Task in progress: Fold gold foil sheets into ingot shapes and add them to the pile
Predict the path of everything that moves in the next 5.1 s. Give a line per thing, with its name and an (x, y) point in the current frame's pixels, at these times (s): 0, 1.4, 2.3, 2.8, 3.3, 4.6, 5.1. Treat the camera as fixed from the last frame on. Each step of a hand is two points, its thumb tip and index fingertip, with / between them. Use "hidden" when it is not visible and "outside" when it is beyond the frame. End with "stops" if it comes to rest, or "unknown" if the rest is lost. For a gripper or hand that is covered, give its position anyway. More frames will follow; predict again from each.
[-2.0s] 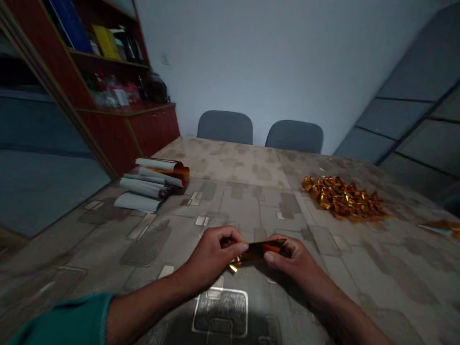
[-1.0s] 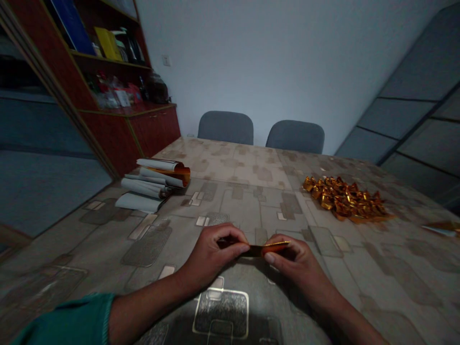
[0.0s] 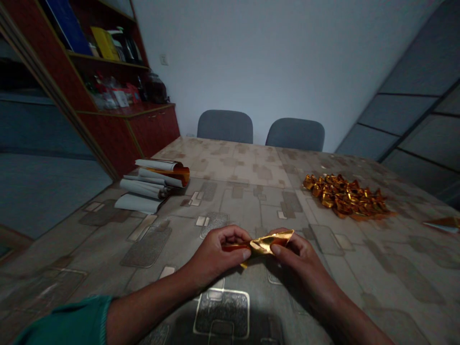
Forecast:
folded gold foil sheet: (260, 245) (251, 250) (251, 255) (250, 251) (250, 249) (248, 243) (249, 245)
left hand: (256, 254)/(249, 247) (253, 243)/(249, 243) (253, 245)/(248, 243) (253, 245)/(247, 242) (254, 244)/(246, 241) (257, 249)/(256, 248) (259, 252)/(258, 254)
right hand: (271, 245)/(267, 243) (260, 271)/(246, 261) (261, 269)/(255, 268) (264, 270)/(255, 267) (258, 276)/(252, 270) (262, 254)/(268, 261) (265, 256)/(269, 266)

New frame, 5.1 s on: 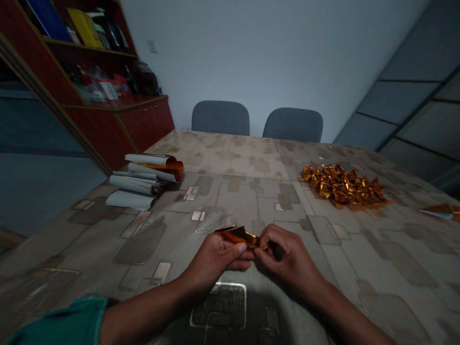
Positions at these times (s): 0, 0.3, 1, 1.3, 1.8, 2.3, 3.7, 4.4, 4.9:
right hand: (261, 248)/(266, 258) (258, 247)/(263, 258) (251, 249)/(257, 257) (255, 249)/(256, 257) (254, 246)/(259, 256) (251, 248)/(255, 257) (252, 246)/(253, 257) (249, 250)/(250, 256) (255, 245)/(257, 256)

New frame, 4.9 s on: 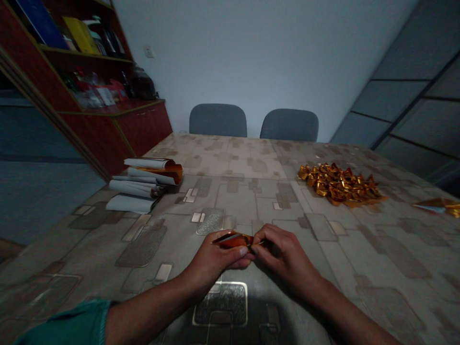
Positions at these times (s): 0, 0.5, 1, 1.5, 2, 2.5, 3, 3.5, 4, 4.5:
folded gold foil sheet: (240, 241) (241, 241) (238, 240) (240, 239) (242, 235) (250, 260) (252, 251) (247, 231) (249, 240) (250, 238)
left hand: (253, 248)/(246, 243) (253, 249)/(247, 246) (251, 248)/(247, 248) (252, 247)/(247, 248) (249, 243)/(242, 236) (252, 273)/(255, 260) (256, 259)/(255, 261) (243, 231)/(238, 233) (249, 240)/(245, 242) (255, 247)/(245, 250)
right hand: (254, 244)/(257, 254) (251, 253)/(256, 255) (251, 249)/(251, 255) (248, 254)/(250, 250) (253, 259)/(250, 251) (251, 279)/(245, 272) (251, 252)/(254, 257) (271, 229)/(261, 220) (256, 259)/(248, 258) (254, 245)/(262, 252)

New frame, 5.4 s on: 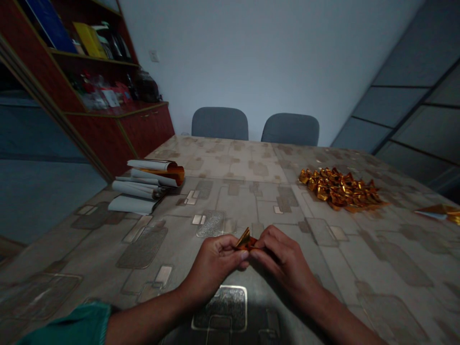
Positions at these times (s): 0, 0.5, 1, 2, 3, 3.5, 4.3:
left hand: (252, 253)/(247, 257) (250, 243)/(251, 247) (257, 255)/(256, 259) (258, 253)/(258, 257) (256, 256)/(259, 259) (257, 258)/(260, 254) (257, 258)/(261, 263)
right hand: (251, 250)/(254, 260) (255, 251)/(258, 255) (253, 251)/(254, 263) (256, 252)/(256, 258) (257, 252)/(261, 263) (261, 247)/(265, 260) (254, 252)/(260, 266)

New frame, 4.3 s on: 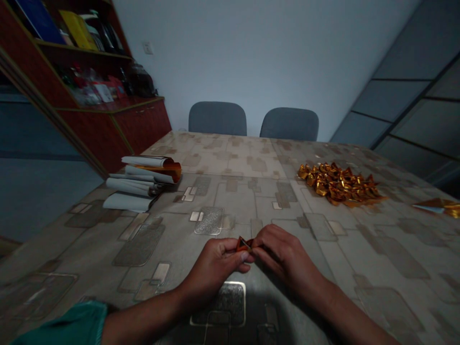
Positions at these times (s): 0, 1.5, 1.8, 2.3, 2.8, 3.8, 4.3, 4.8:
folded gold foil sheet: (247, 245) (244, 243) (245, 246) (250, 246) (246, 238) (247, 230) (240, 224) (246, 230)
left hand: (255, 254)/(259, 259) (256, 248)/(255, 256) (256, 250)/(256, 256) (251, 249)/(253, 257) (251, 242)/(242, 239) (251, 236)/(243, 239) (239, 228)/(235, 226) (245, 230)/(240, 234)
right hand: (252, 248)/(258, 261) (249, 249)/(250, 258) (253, 248)/(258, 257) (255, 250)/(258, 252) (254, 243)/(258, 252) (248, 236)/(257, 243) (247, 230)/(254, 236) (252, 239)/(258, 245)

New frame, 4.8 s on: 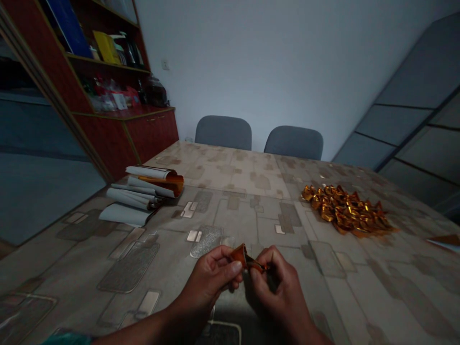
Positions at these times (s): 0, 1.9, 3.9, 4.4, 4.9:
folded gold foil sheet: (247, 260) (250, 294) (250, 293) (250, 291) (248, 288)
right hand: (253, 270)/(259, 278) (261, 290)/(249, 307) (256, 280)/(248, 286) (255, 280)/(247, 287) unknown

